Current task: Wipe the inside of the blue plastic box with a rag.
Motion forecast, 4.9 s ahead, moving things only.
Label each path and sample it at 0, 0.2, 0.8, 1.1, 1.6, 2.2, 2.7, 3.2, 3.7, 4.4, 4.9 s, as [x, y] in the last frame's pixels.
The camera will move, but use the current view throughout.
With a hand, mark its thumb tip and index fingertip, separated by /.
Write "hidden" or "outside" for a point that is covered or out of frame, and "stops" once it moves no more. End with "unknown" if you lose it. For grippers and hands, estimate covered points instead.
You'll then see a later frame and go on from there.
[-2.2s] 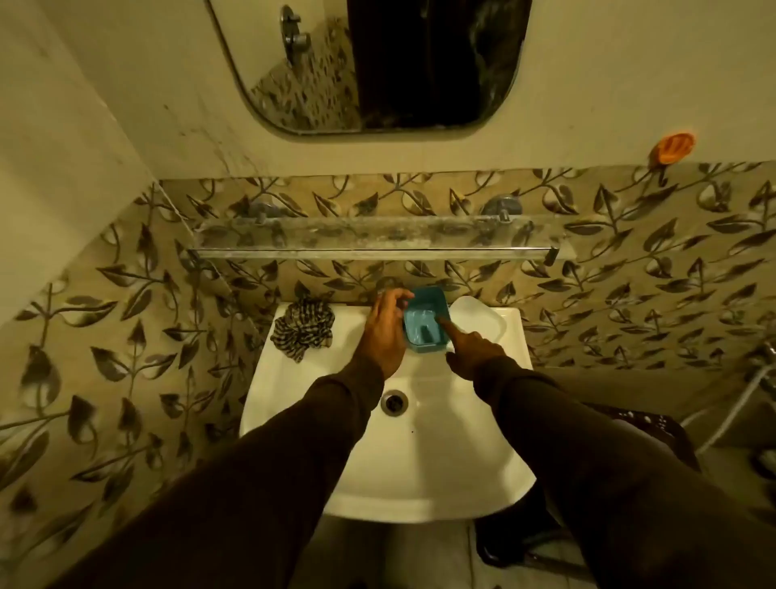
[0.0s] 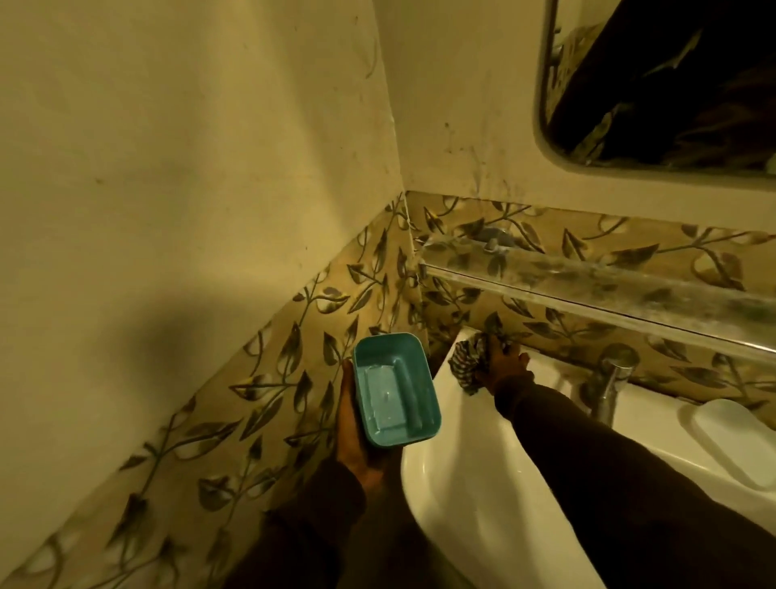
blue plastic box: hidden [404, 380] [554, 409] [631, 396] [691, 396] [669, 408] [703, 394] [679, 381] [693, 382] [752, 381] [743, 386]
checkered rag: hidden [472, 365] [550, 364] [611, 425] [692, 364] [654, 454] [700, 360] [653, 423] [660, 408] [737, 378] [724, 433]

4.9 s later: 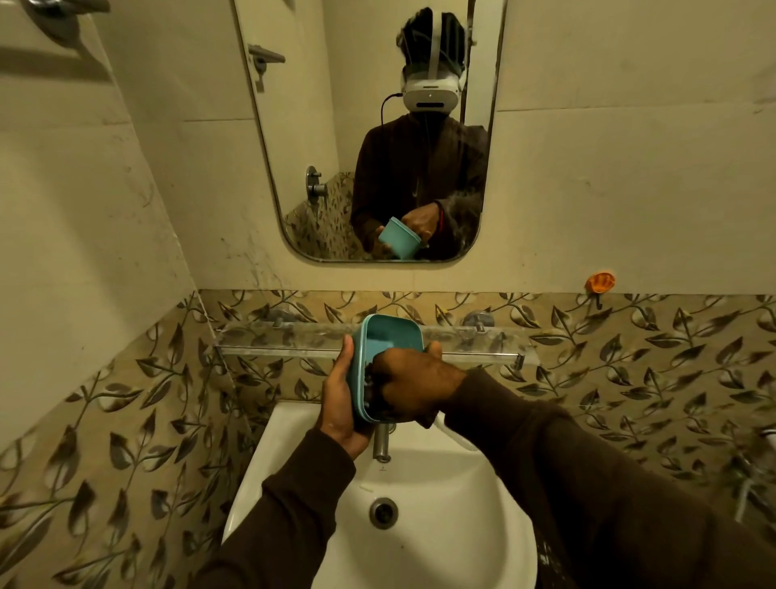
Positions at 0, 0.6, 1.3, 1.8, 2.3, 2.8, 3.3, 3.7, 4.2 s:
blue plastic box: [389, 367] [391, 341] [411, 368] [418, 369] [415, 354] [404, 350] [397, 348] [406, 375] [402, 364]
checkered rag: [376, 391] [381, 312] [420, 363] [406, 364] [415, 374] [410, 399] [394, 365] [410, 425] [402, 357]
left hand: [353, 336]/[395, 339] [357, 319]/[397, 316] [380, 328]/[420, 333] [383, 330]/[422, 344] [392, 318]/[417, 327] [374, 318]/[414, 326] [363, 324]/[404, 321] [374, 334]/[416, 343] [370, 328]/[406, 329]
right hand: [372, 389]/[370, 393] [366, 339]/[371, 329] [420, 351]/[410, 328] [426, 369]/[398, 323] [412, 393]/[408, 361] [391, 369]/[374, 363] [378, 334]/[371, 324] [401, 414]/[375, 394] [409, 373]/[404, 338]

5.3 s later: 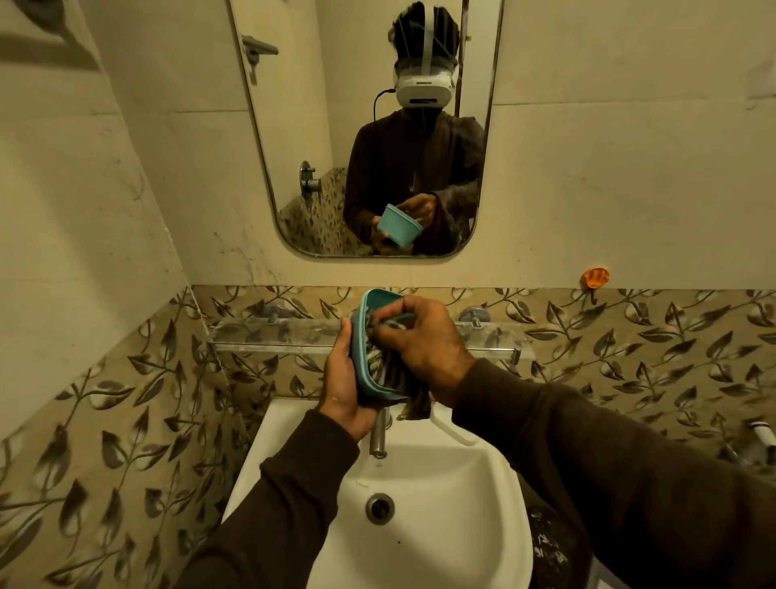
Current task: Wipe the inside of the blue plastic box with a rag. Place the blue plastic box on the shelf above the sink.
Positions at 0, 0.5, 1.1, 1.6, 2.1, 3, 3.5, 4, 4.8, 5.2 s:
blue plastic box: [384, 346] [382, 344] [404, 351] [401, 332] [394, 338] [344, 334] [319, 327] [308, 314] [300, 315] [300, 315]
checkered rag: [393, 364] [373, 331] [402, 333] [399, 319] [392, 360] [419, 296] [377, 407] [348, 358] [410, 347] [485, 418]
left hand: [349, 319]/[392, 317] [356, 320]/[395, 317] [369, 315]/[403, 325] [366, 300]/[403, 306] [360, 308]/[396, 316] [306, 329]/[345, 317] [268, 315]/[304, 306] [268, 320]/[268, 310] [348, 371]/[348, 370] [436, 395]/[442, 392]
right hand: [373, 328]/[375, 316] [376, 329]/[378, 317] [403, 337]/[394, 309] [403, 336]/[392, 297] [395, 368]/[392, 363] [438, 271]/[397, 273] [359, 359]/[361, 370] [339, 312]/[335, 306] [406, 312]/[396, 321] [481, 371]/[473, 382]

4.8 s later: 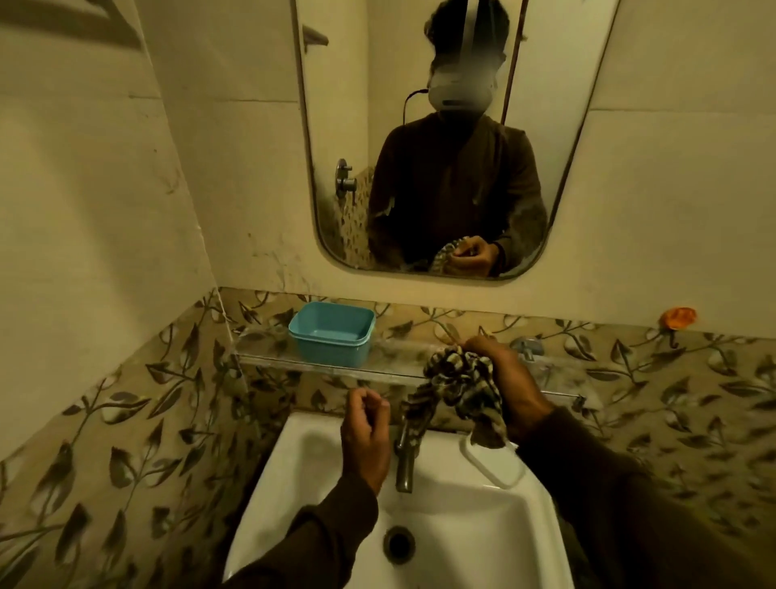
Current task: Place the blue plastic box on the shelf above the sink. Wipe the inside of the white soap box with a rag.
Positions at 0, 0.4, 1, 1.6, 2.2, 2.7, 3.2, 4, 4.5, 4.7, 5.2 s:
checkered rag: [461, 386] [548, 483] [563, 492] [504, 466] [472, 441] [456, 449] [472, 404] [478, 387] [466, 386] [469, 436] [478, 398]
white soap box: [493, 460] [493, 460] [491, 458] [476, 455] [462, 455] [451, 431] [469, 413] [456, 386] [458, 408] [466, 393] [479, 412]
left hand: [381, 400]/[382, 402] [473, 431]/[480, 428] [470, 447]/[461, 442] [458, 405]/[507, 432] [436, 397]/[485, 408] [431, 376]/[483, 402] [444, 349]/[485, 361] [424, 338]/[473, 343] [433, 354]/[482, 361] [435, 344]/[488, 360] [441, 344]/[498, 351]
right hand: [458, 345]/[445, 353] [542, 422]/[534, 436] [572, 450]/[560, 450] [495, 452]/[497, 418] [468, 431]/[480, 388] [458, 449]/[438, 421] [474, 383]/[480, 356] [475, 348]/[472, 337] [462, 384]/[449, 345] [467, 437]/[445, 430] [482, 371]/[474, 346]

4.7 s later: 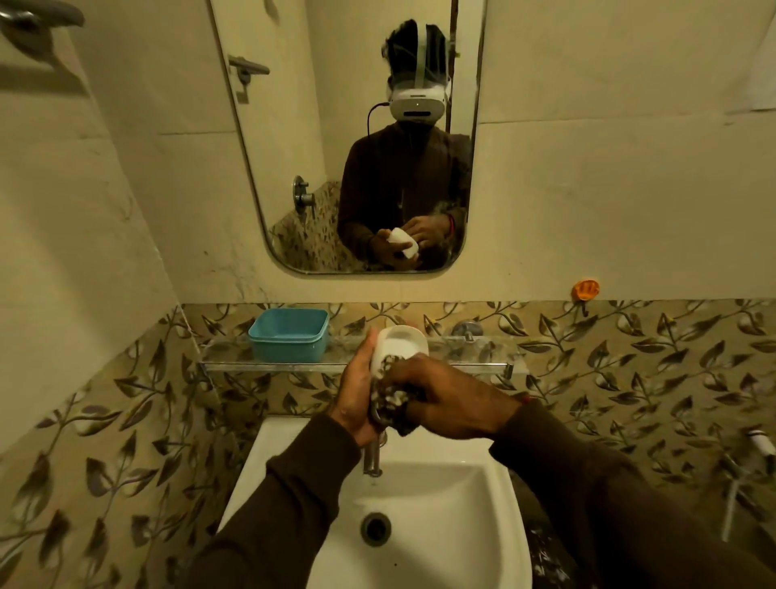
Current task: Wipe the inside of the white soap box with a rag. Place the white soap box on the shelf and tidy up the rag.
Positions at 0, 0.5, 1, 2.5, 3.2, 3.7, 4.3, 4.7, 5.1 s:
checkered rag: [396, 398] [404, 367] [389, 354] [438, 418] [438, 405] [428, 443] [414, 443] [394, 449] [345, 428]
white soap box: [399, 367] [409, 381] [386, 354] [386, 339] [394, 339] stops
left hand: [371, 329]/[420, 339] [375, 328]/[425, 330] [355, 321]/[400, 321] [346, 339]/[348, 324] [367, 342]/[367, 334] [407, 390]/[411, 381] [398, 418]/[399, 407] [374, 399]/[398, 397] [315, 384]/[362, 382]
right hand: [395, 399]/[377, 396] [406, 345]/[398, 325] [385, 367]/[380, 328] [419, 350]/[424, 332] [416, 349]/[426, 339] [423, 400]/[415, 402] [427, 365]/[418, 370] [365, 381]/[353, 372] [362, 451]/[356, 411]

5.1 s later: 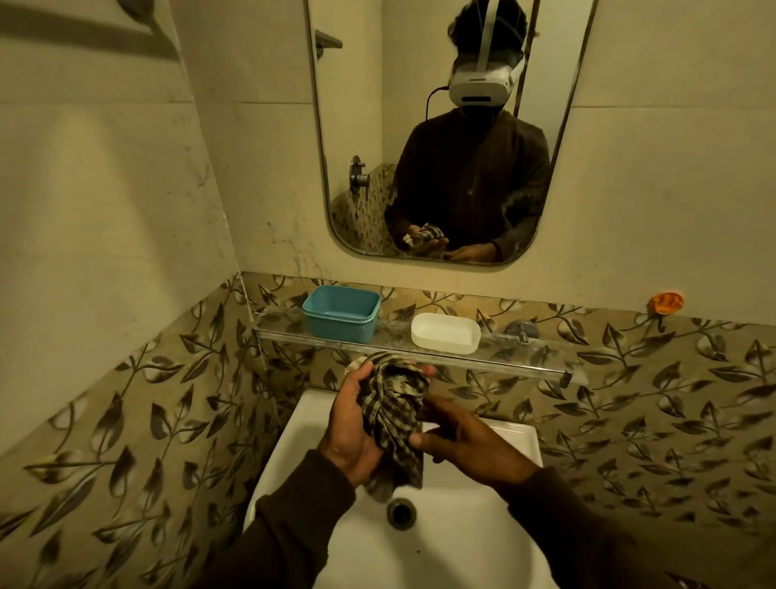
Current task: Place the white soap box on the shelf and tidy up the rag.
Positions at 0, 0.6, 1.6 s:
checkered rag: [393, 413] [367, 439] [353, 417]
left hand: [367, 365]/[413, 369] [364, 410]/[365, 376] [335, 447]/[325, 434]
right hand: [410, 438]/[405, 397] [382, 402]/[368, 406] [367, 403]/[365, 387]

